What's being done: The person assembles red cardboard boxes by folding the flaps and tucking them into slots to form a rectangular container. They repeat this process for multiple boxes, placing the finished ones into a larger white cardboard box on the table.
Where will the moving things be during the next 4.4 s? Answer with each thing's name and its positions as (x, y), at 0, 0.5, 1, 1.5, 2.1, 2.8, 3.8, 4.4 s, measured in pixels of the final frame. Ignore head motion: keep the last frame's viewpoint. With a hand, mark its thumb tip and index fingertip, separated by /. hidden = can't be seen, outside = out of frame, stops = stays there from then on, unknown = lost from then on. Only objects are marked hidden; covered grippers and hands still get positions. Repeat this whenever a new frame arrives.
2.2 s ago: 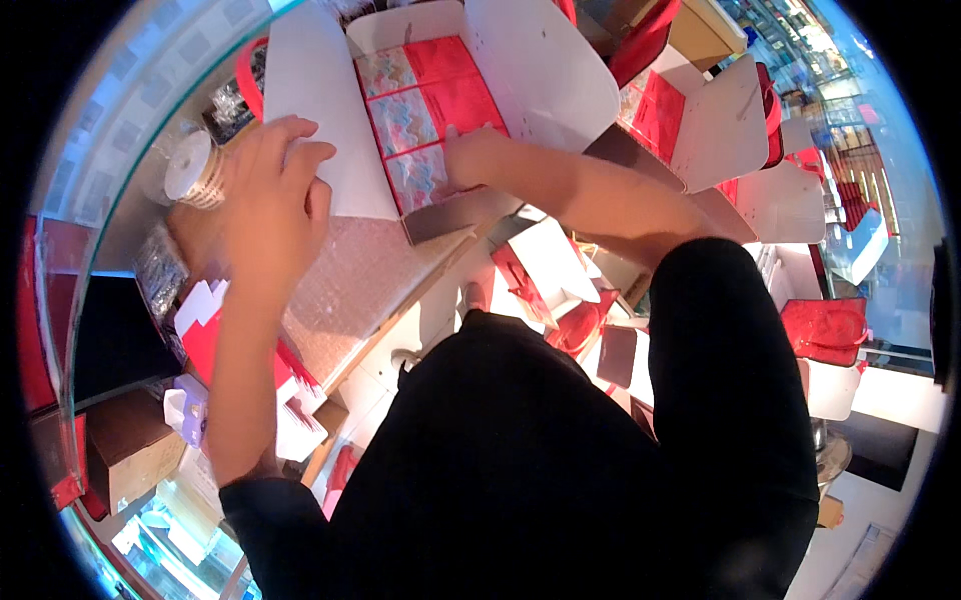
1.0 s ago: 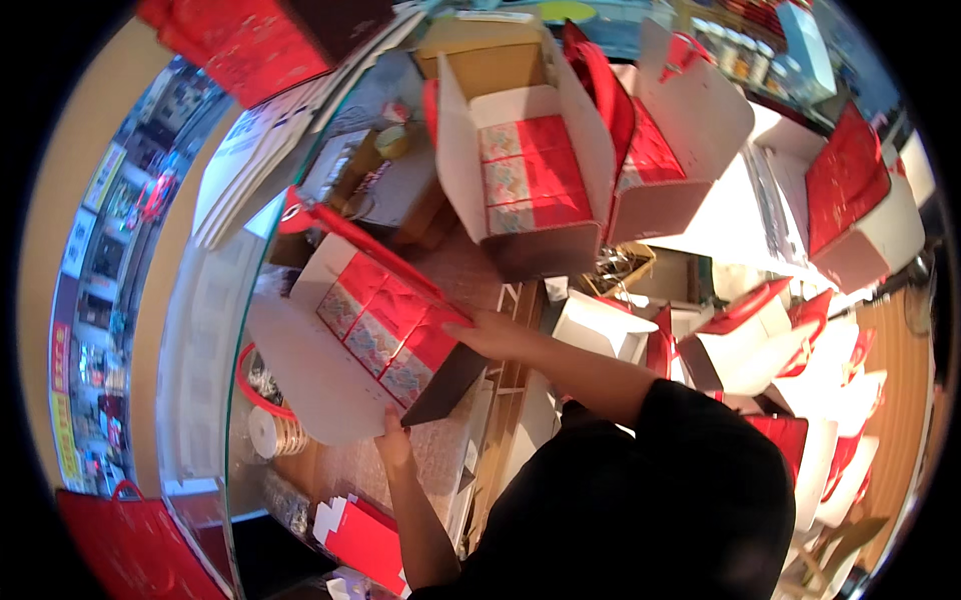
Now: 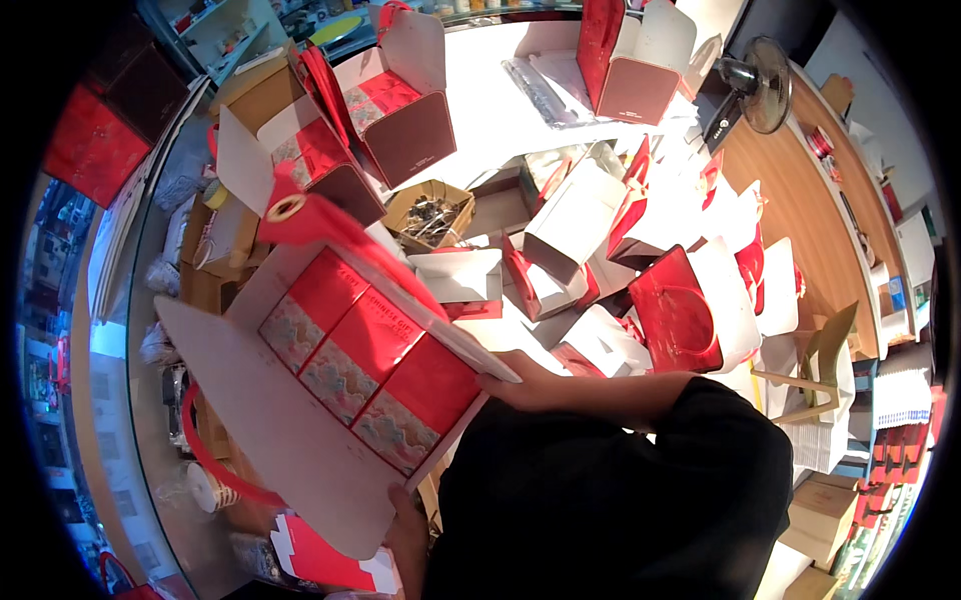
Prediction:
red and brown gift box filled with patterned cartons: (357, 367) (550, 283) (546, 134) (507, 45) stops
left hand: (398, 484)/(378, 478) (486, 396)/(482, 362) (502, 182)/(497, 178) (451, 229)/(447, 218) (287, 300)/(280, 284) (120, 173)/(111, 160) unknown
right hand: (482, 385)/(457, 347) (615, 368)/(612, 366) (620, 180)/(608, 190) (487, 124)/(505, 120) (181, 42)/(177, 22) (136, 41)/(161, 19) (140, 24)/(147, 26) unknown

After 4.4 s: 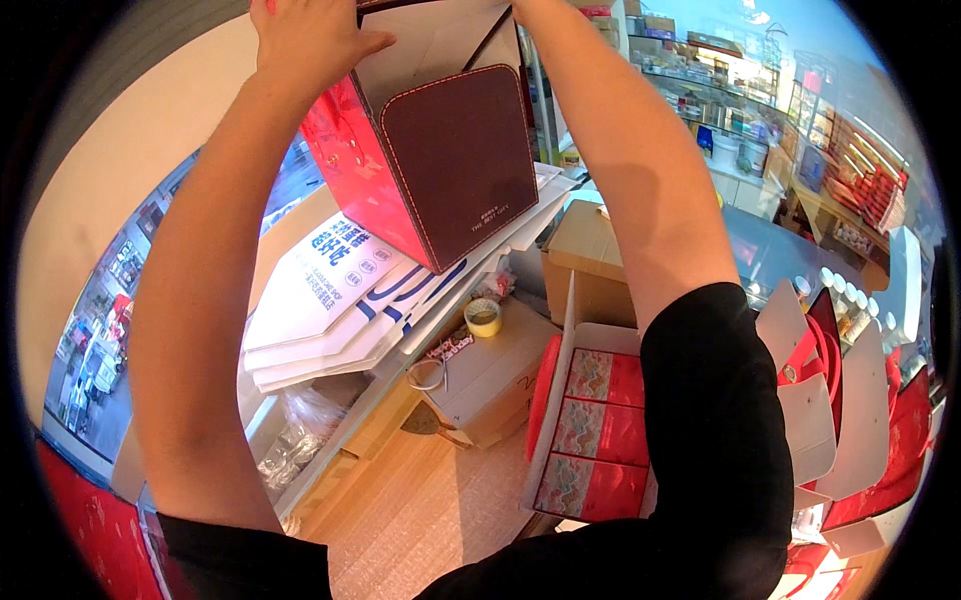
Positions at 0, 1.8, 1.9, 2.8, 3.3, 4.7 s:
empty red and brown gift box: (405, 4) hidden hidden outside (419, 547) (380, 568)

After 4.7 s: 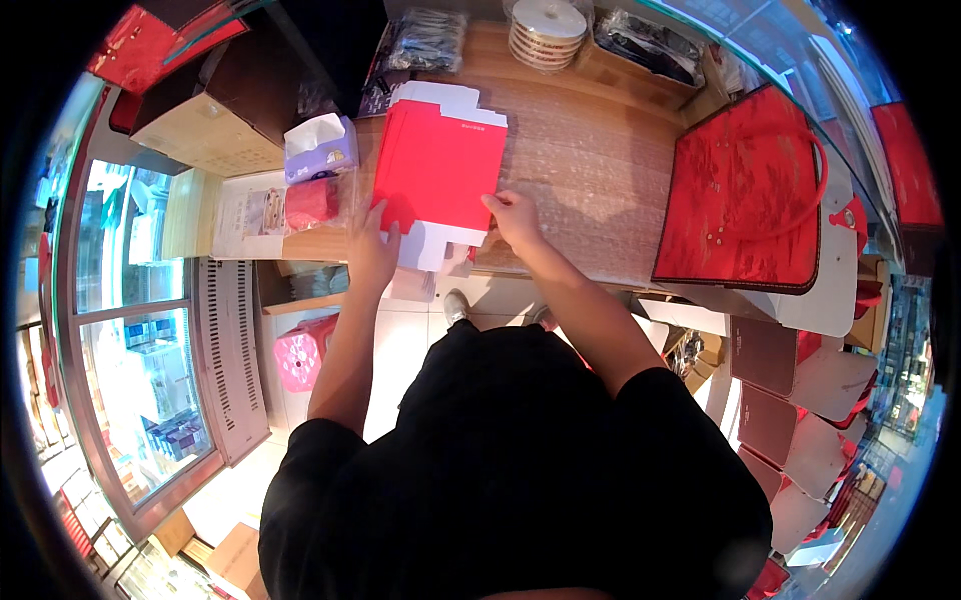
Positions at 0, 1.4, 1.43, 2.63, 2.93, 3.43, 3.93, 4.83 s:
red folding carton with white interior: (441, 171) (602, 184) (601, 184) (628, 192) (656, 211) (653, 220) (609, 227) (668, 228)
left hand: (394, 223)/(383, 200) (552, 163)/(543, 124) (547, 163)/(538, 124) (557, 187)/(546, 183) (573, 197)/(571, 183) (595, 203)/(597, 177) (603, 229)/(618, 186) (617, 224)/(631, 151)
right hand: (483, 196)/(486, 202) (652, 221)/(652, 210) (652, 217)/(652, 207) (615, 211)/(633, 179) (642, 212)/(665, 183) (614, 229)/(615, 218) (576, 246)/(575, 235) (652, 218)/(655, 203)

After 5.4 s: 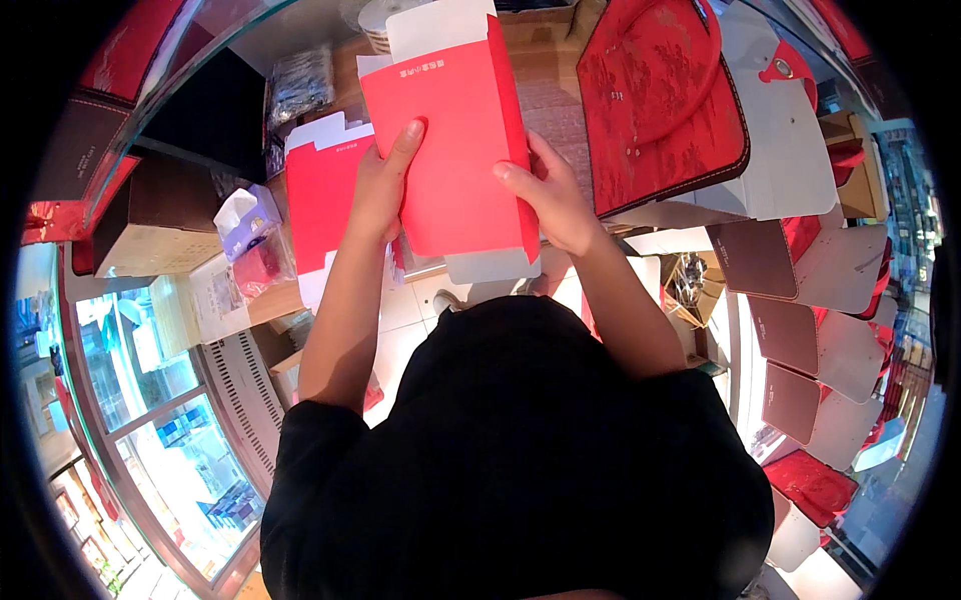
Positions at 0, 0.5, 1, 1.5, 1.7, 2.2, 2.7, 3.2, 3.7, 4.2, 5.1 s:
red folding carton with white interior: (453, 153) (462, 167) (456, 168) (462, 205) (470, 216) (478, 206) (478, 208) (481, 210) (492, 219) (495, 227) (495, 201)
left hand: (418, 121)/(422, 125) (434, 152)/(416, 136) (418, 150)/(313, 77) (434, 228)/(323, 94) (430, 238)/(324, 105) (427, 225)/(373, 78) (428, 216)/(438, 143) (428, 218)/(438, 133) (441, 229)/(460, 134) (445, 244)/(462, 144) (449, 194)/(427, 117)
right hand: (495, 169)/(496, 130) (490, 163)/(526, 88) (495, 202)/(560, 61) (518, 243)/(553, 76) (526, 253)/(546, 89) (540, 241)/(542, 55) (530, 219)/(542, 64) (531, 228)/(527, 84) (551, 237)/(536, 109) (565, 135)/(529, 92) (542, 205)/(545, 146)

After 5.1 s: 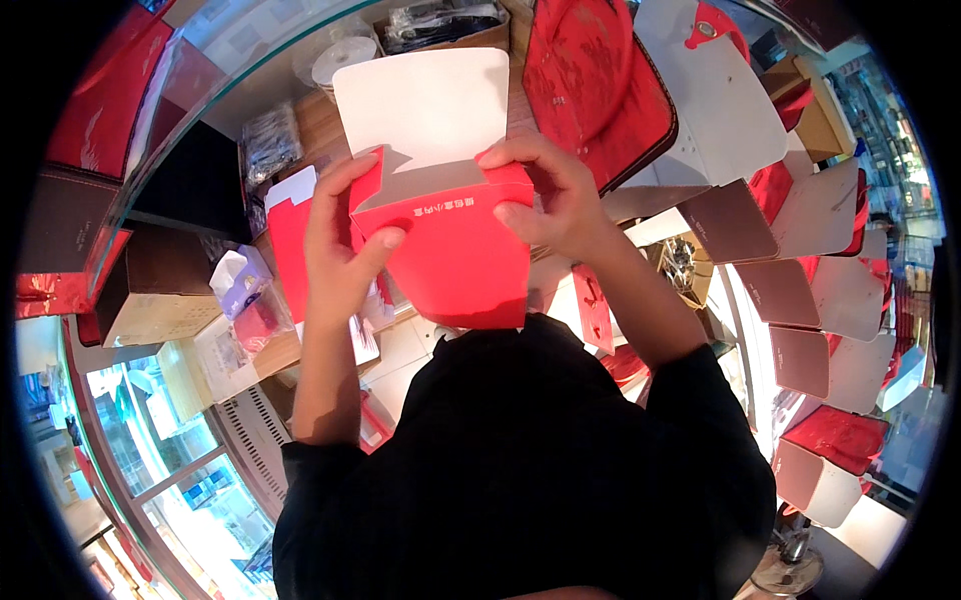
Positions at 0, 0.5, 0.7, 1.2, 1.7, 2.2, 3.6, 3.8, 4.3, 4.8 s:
red folding carton with white interior: (447, 222) (425, 227) (425, 229) (428, 240) (430, 233) (428, 237) (448, 193) stops
left hand: (405, 223)/(376, 159) (371, 220)/(362, 180) (360, 221)/(352, 177) (394, 236)/(371, 195) (406, 220)/(371, 161) (409, 199)/(385, 135) (453, 272)/(399, 137) unknown
right hand: (493, 217)/(484, 163) (462, 191)/(459, 152) (461, 188)/(462, 146) (472, 224)/(461, 172) (461, 220)/(442, 173) (442, 218)/(418, 153) (471, 121)/(462, 87) (459, 134)/(463, 86) (451, 167)/(443, 99) (450, 161)/(446, 100)

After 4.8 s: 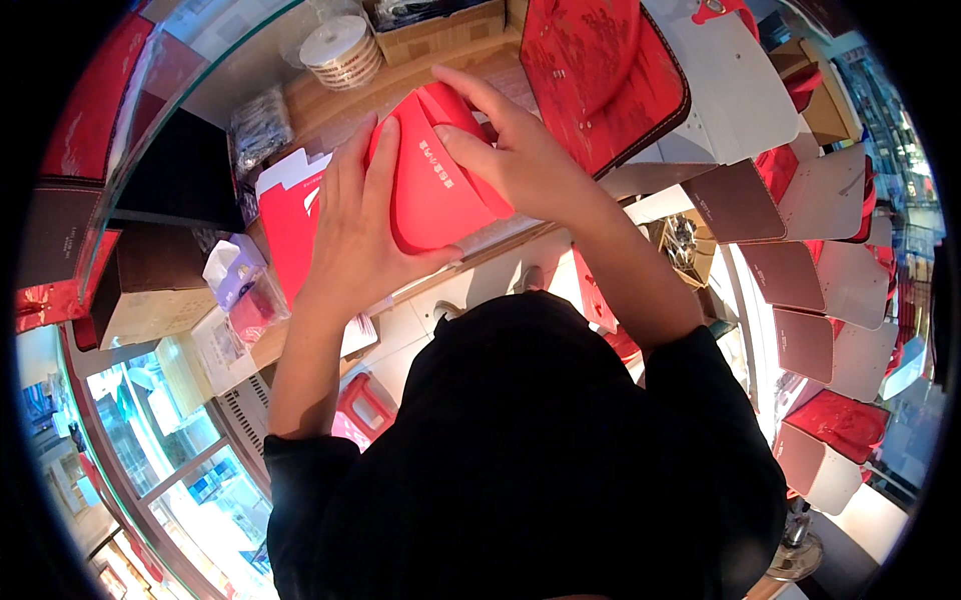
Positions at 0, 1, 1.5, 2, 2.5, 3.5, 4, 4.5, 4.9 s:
red folding carton with white interior: (435, 174) (437, 175) (442, 160) (438, 212) (428, 189) (391, 142) (434, 121) (381, 194) (396, 206)
left hand: (445, 250)/(397, 116) (447, 242)/(409, 123) (463, 218)/(398, 114) (409, 166)/(392, 86) (377, 147)/(355, 112) (276, 155)/(261, 129) (399, 212)/(390, 191) (308, 210)/(276, 147) (350, 206)/(291, 134)
right hand: (443, 137)/(437, 73) (445, 146)/(440, 92) (439, 204)/(437, 126) (482, 175)/(452, 124) (463, 144)/(460, 90) (518, 114)/(553, 31) (468, 150)/(484, 119) (430, 223)/(448, 113) (436, 234)/(444, 82)

